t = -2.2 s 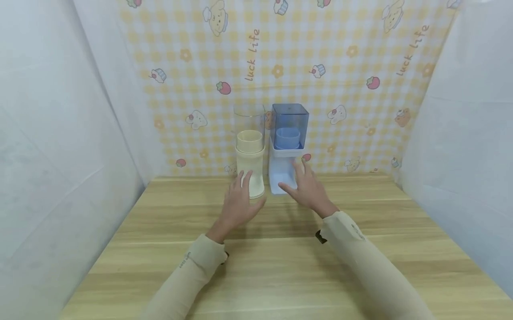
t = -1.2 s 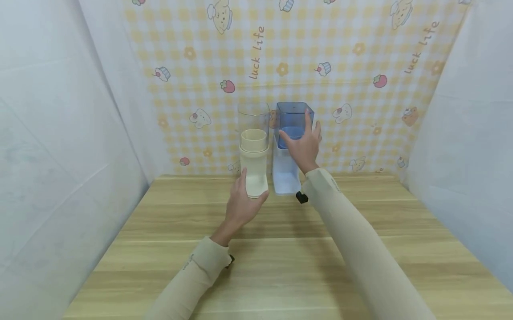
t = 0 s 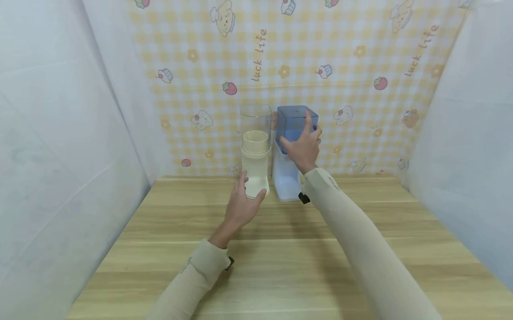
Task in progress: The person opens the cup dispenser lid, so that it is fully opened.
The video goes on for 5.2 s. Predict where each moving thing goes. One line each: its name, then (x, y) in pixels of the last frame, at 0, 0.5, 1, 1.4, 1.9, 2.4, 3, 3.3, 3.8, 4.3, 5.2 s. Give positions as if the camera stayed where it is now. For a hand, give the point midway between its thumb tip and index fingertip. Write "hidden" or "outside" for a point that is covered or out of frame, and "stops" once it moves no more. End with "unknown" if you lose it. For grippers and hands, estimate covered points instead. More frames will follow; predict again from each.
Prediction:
translucent blue dispenser lid: (296, 126) (299, 131) (302, 138) (301, 146) (296, 153) (291, 160) (291, 163) (289, 163) (291, 162) (291, 160) (299, 148)
light blue cup dispenser body: (286, 164) (290, 169) (291, 179) (289, 186) (287, 196) (284, 204) stops
left hand: (252, 180) (254, 182) (255, 184) (257, 186) (260, 187) (265, 185) (271, 185) stops
right hand: (292, 122) (297, 128) (304, 137) (308, 145) (308, 153) (305, 157) (303, 158) (297, 156) (295, 157) (296, 157) (310, 138)

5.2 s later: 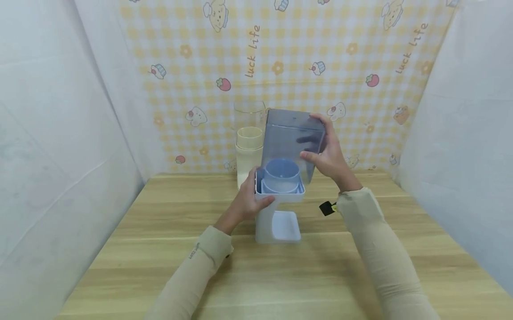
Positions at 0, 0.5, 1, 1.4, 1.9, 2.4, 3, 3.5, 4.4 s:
translucent blue dispenser lid: (292, 143) (309, 135) (329, 135) (332, 148) (330, 167) (329, 176) stops
right hand: (303, 133) (323, 120) (349, 121) (349, 135) (339, 157) (335, 168) (337, 173) (335, 176) (330, 177)

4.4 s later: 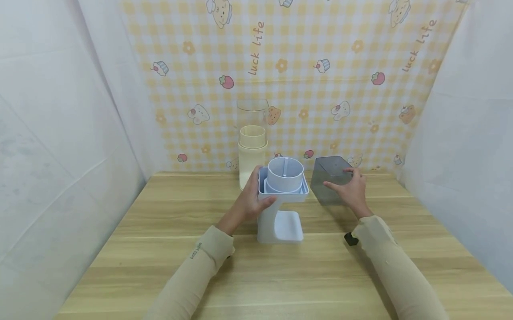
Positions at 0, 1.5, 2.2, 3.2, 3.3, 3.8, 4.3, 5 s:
translucent blue dispenser lid: (331, 180) (326, 172) (322, 168) stops
right hand: (334, 177) (330, 170) (332, 167) (335, 166) (336, 165) (339, 166) (345, 168) (339, 172)

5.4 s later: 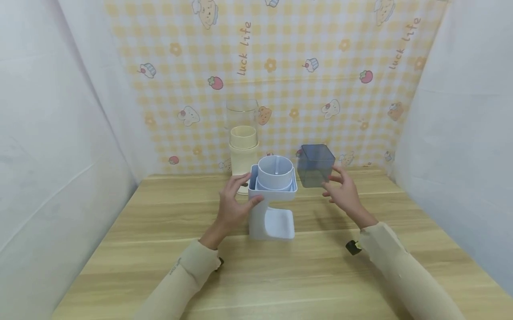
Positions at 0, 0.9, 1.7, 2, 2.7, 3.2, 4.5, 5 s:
light blue cup dispenser body: (269, 197) (273, 195) (274, 195) (274, 195) (277, 192) (278, 193) (282, 192) (283, 189)
left hand: (254, 187) (252, 178) (252, 178) (252, 178) (268, 182) (270, 181) stops

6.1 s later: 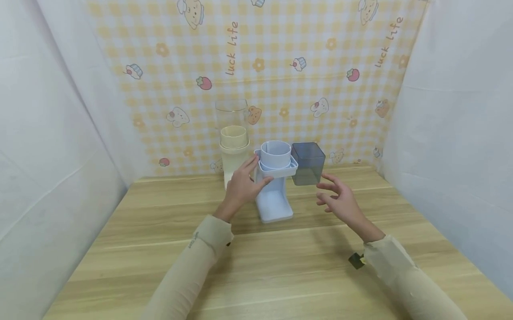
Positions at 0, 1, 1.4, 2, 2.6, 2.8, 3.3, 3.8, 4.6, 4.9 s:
light blue cup dispenser body: (274, 180) (276, 173) (276, 169) (277, 165) (278, 161) (279, 160) (280, 157) stops
left hand: (263, 166) (265, 160) (265, 156) (267, 151) (267, 148) (267, 146) stops
right hand: (318, 183) (313, 185) (312, 186) (312, 187) (312, 189) stops

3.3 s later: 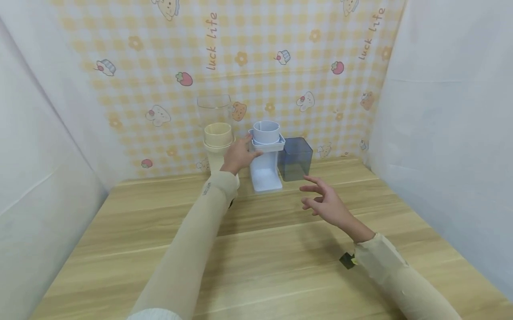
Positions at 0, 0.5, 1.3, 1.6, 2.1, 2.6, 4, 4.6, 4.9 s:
left hand: (255, 142) (255, 140) (256, 139) (256, 141) (249, 163) (223, 163) (204, 140) stops
right hand: (301, 188) (299, 188) (300, 190) (300, 190) (295, 193) (291, 195) (289, 202) stops

